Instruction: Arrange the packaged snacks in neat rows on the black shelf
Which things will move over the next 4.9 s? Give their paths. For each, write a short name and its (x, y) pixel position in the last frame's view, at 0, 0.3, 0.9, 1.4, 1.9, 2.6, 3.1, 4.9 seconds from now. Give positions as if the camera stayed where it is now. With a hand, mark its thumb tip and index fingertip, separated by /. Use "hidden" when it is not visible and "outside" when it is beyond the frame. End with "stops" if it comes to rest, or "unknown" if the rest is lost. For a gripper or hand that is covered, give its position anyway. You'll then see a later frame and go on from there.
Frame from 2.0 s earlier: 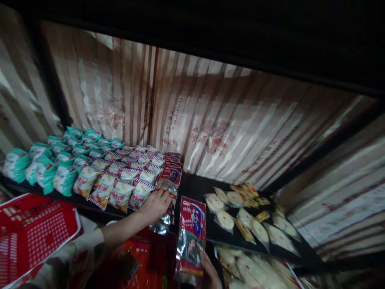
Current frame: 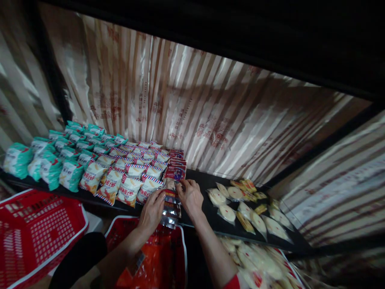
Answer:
left hand: (162, 201)/(166, 192) (163, 197)/(167, 190) (162, 194)/(168, 188) (163, 195)/(168, 191) (168, 195)/(170, 191) (164, 195)/(168, 191) (164, 199)/(169, 191) unknown
right hand: (180, 184)/(180, 181) (180, 181)/(179, 178) (181, 177)/(179, 175) (166, 168)/(166, 172) (166, 171)/(168, 166) (165, 170)/(166, 168) (180, 179)/(179, 174) unknown

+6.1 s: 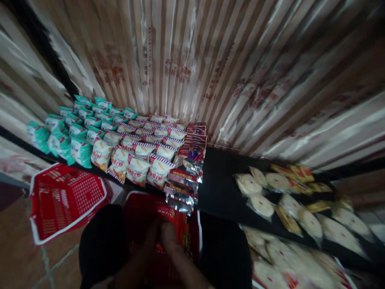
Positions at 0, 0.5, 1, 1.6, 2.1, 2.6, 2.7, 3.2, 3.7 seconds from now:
orange snack stick packet: (165, 229) (150, 241) (183, 258) (237, 180) (215, 158) (214, 155) (214, 156) stops
right hand: (159, 231)/(155, 232) (174, 256)/(170, 245) outside/(193, 277) (250, 193)/(246, 190) (224, 163)/(223, 161) (220, 164)/(223, 156) (222, 164)/(222, 156) (268, 197)/(255, 187) outside/(247, 256)

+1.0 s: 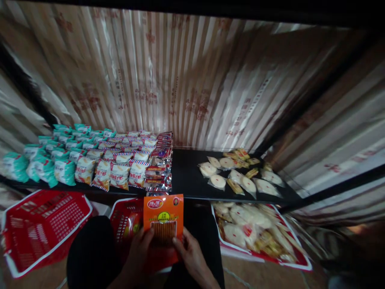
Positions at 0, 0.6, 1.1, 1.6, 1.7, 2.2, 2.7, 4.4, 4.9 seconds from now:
orange snack stick packet: (164, 228) (195, 165) (183, 155) stops
orange snack stick packet: (135, 222) (135, 222) (135, 222) (135, 222) (135, 222) (135, 222) (135, 222) (135, 222) (143, 229)
left hand: (152, 230)/(152, 229) (192, 178)/(188, 169) (184, 163)/(182, 160) (183, 162)/(183, 160) (184, 162)/(183, 161) (193, 181)/(197, 179) (202, 220)/(200, 208) unknown
right hand: (173, 237)/(170, 234) (203, 169)/(202, 170) (189, 156)/(188, 156) (187, 158)/(188, 152) (187, 158)/(187, 152) (208, 167)/(204, 165) (209, 225)/(201, 205) unknown

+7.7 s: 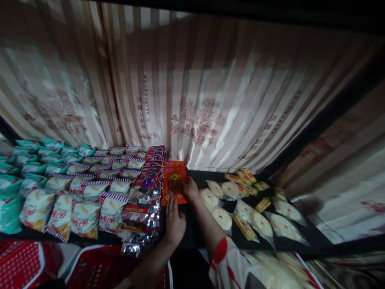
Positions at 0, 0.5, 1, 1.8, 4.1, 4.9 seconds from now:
left hand: (178, 214)/(175, 198) (178, 210)/(175, 197) (179, 209)/(176, 196) (172, 275)/(179, 256) unknown

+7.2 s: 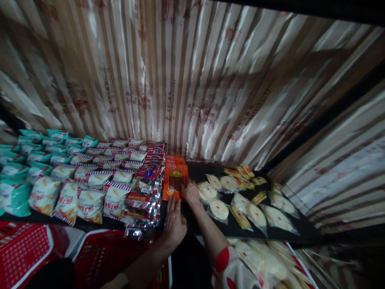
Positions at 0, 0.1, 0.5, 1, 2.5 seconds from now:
right hand: (183, 184)/(185, 178) (182, 185)/(184, 180) (177, 184)/(181, 175) (166, 174)/(168, 167) (129, 269)/(126, 263)

